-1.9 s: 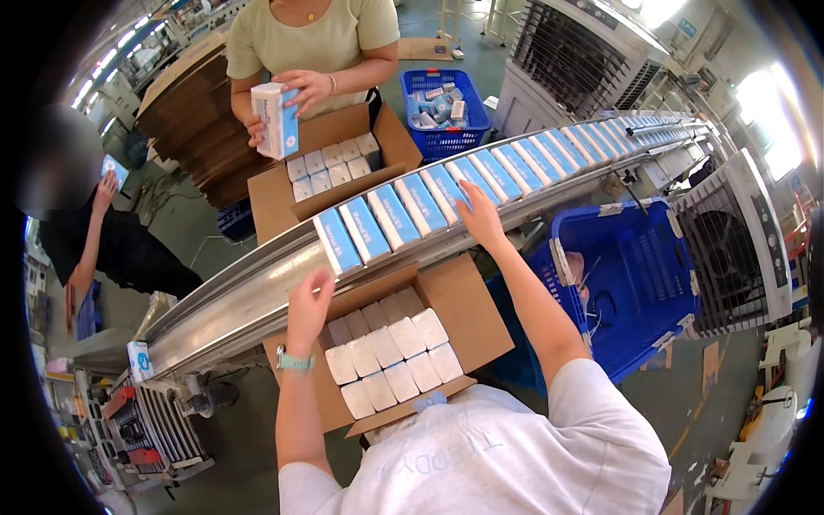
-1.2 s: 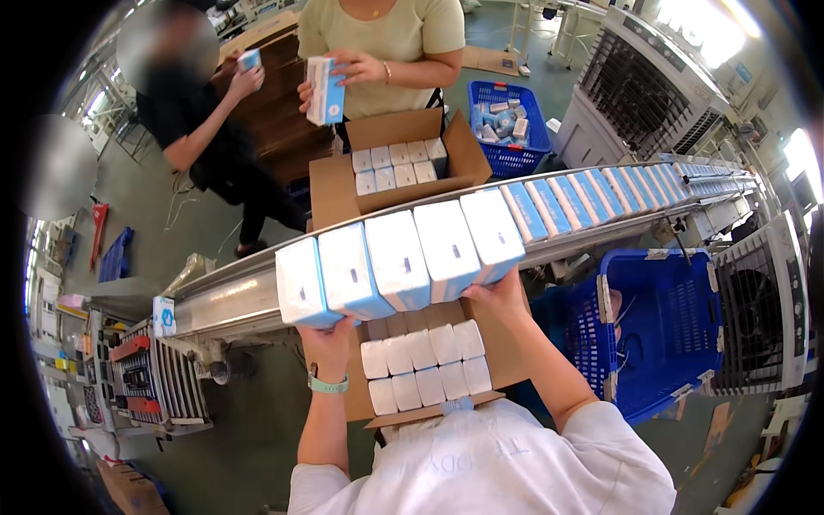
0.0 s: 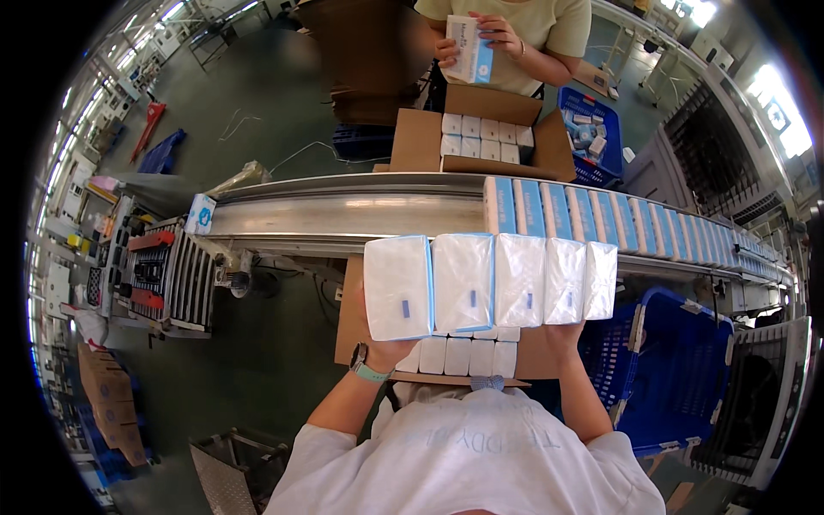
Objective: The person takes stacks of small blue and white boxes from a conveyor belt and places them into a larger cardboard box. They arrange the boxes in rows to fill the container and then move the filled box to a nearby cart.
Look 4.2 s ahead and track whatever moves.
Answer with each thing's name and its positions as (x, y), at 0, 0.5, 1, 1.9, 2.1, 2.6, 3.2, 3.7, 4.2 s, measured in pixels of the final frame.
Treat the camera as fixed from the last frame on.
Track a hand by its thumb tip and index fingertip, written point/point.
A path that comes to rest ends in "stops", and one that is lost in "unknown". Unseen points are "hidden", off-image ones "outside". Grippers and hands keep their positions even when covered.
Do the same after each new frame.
row of five blue and white tissue packs: (492, 282) (466, 286) (461, 302) (457, 284) hidden hidden hidden hidden hidden
brown cardboard box: (444, 351) (444, 351) (444, 351) (460, 318) (455, 321) (462, 317) (363, 346) (194, 332) (154, 270)
left hand: (428, 324)/(385, 278) (408, 320)/(370, 288) (428, 280)/(422, 269) (340, 308)/(352, 313) (422, 392)/(434, 366) (416, 316)/(383, 305) (294, 336)/(301, 334) (166, 312)/(165, 314) (159, 271)/(154, 265)
right hand: (534, 308)/(564, 282) (511, 327)/(549, 288) (496, 287)/(512, 275) (575, 330)/(549, 345) (479, 332)/(470, 349) (478, 334)/(481, 322) (447, 316)/(441, 324) (262, 321)/(252, 326) (187, 265)/(184, 277)

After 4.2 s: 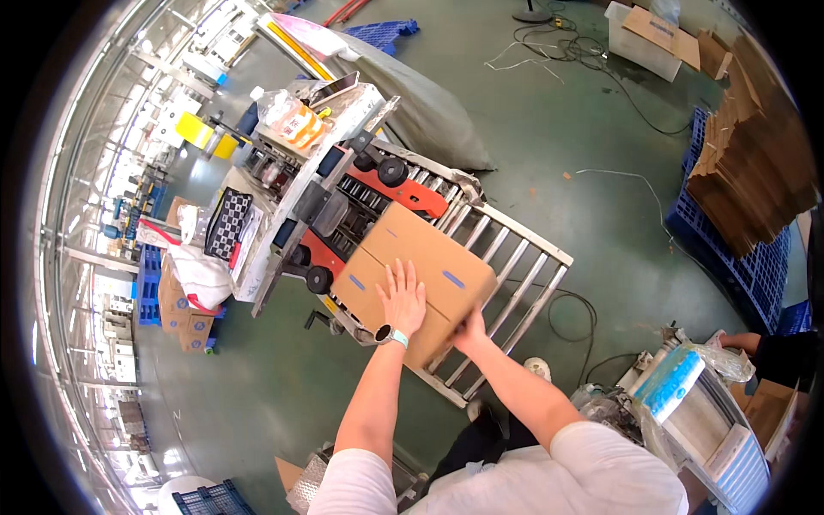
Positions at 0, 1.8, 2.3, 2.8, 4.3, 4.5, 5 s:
left hand: (421, 282)/(408, 260) (528, 410)/(541, 403) outside unknown
right hand: (483, 297)/(457, 301) outside unknown

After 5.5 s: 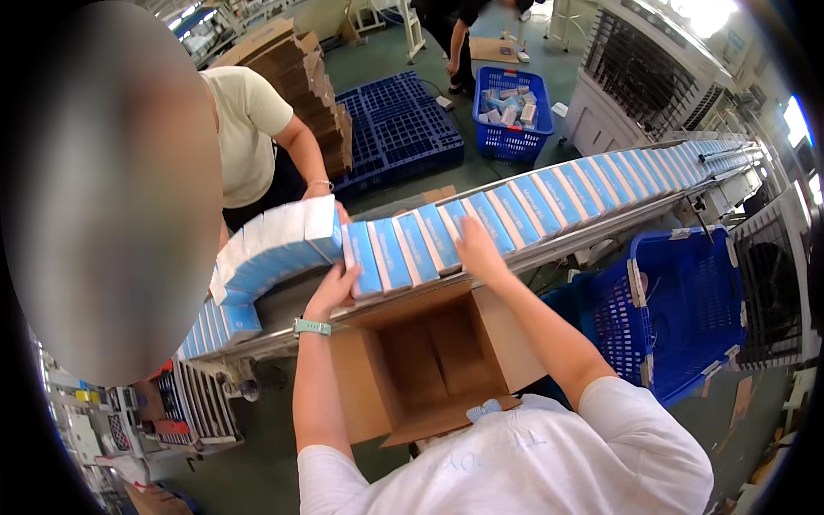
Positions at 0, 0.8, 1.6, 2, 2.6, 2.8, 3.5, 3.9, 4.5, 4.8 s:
row of five blue and white tissue packs: (406, 250) (322, 271) (437, 397) (443, 390) stops
stack of blue and white tissue packs: hidden hidden (445, 236) (415, 247) (382, 271) (412, 262) (429, 228) (399, 255) (401, 373) (436, 355)
left hand: (357, 260)/(355, 268) (281, 290)/(259, 279) (415, 401)/(414, 390) (352, 266)/(347, 264) (331, 336)/(293, 313) (355, 320)/(325, 299) (353, 237)/(382, 235) (319, 277)/(333, 267) (298, 409)/(310, 392) (320, 399)/(336, 382)
right hand: (451, 248)/(455, 220) (370, 271)/(397, 216) (464, 382)/(464, 377) (452, 234)/(465, 210) (443, 301)/(462, 248) (475, 289)/(500, 238) (510, 187)/(500, 196) (498, 227)/(472, 208) (517, 416)/(502, 336) (545, 396)/(532, 330)

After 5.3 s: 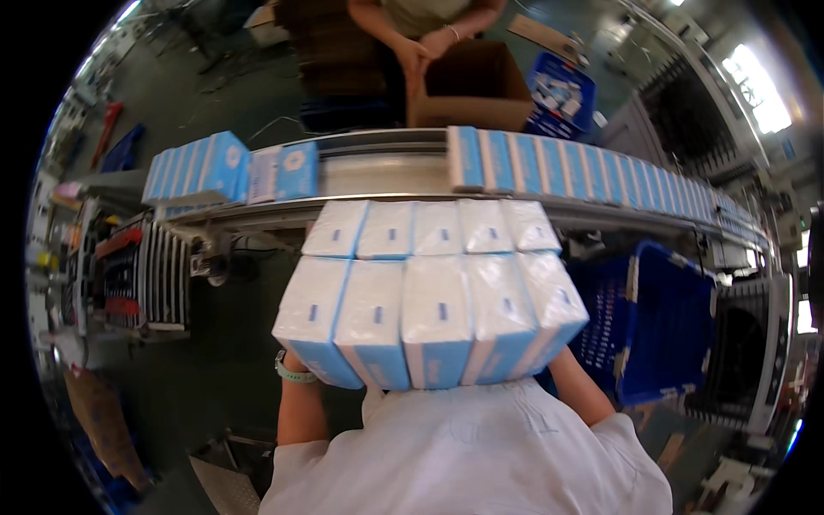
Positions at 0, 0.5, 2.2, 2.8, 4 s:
stack of blue and white tissue packs: (434, 290) (428, 310) (425, 281) (430, 272) (430, 272)
single blue and white tissue pack: (297, 171) (297, 171) (297, 171) (305, 165) (336, 154)
left hand: (308, 293)/(334, 286) (344, 296)/(370, 301) unknown
right hand: (535, 311)/(509, 280) (521, 300)/(499, 293) (427, 294)/(436, 262) (478, 317)/(477, 303) (443, 297)/(436, 282)

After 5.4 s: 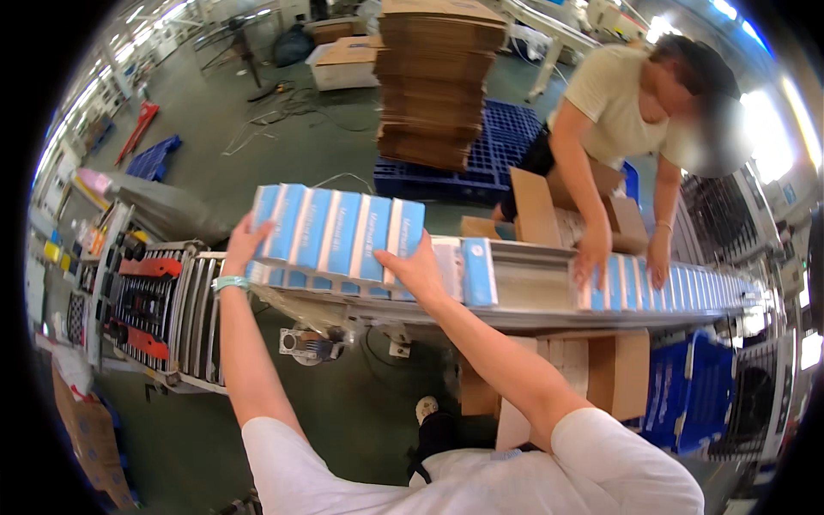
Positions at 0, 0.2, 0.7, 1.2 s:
row of six blue and white tissue packs: (335, 234) (408, 237) (565, 426) (546, 426)
single blue and white tissue pack: (404, 241) (511, 239) (608, 414) (635, 391)
left hand: (270, 224)/(262, 212) (269, 228)/(249, 202) (541, 416)/(519, 408) (593, 422)/(577, 407)
right hand: (376, 252)/(409, 225) (485, 274)/(523, 223) (597, 411)/(601, 402) (634, 385)/(637, 362)

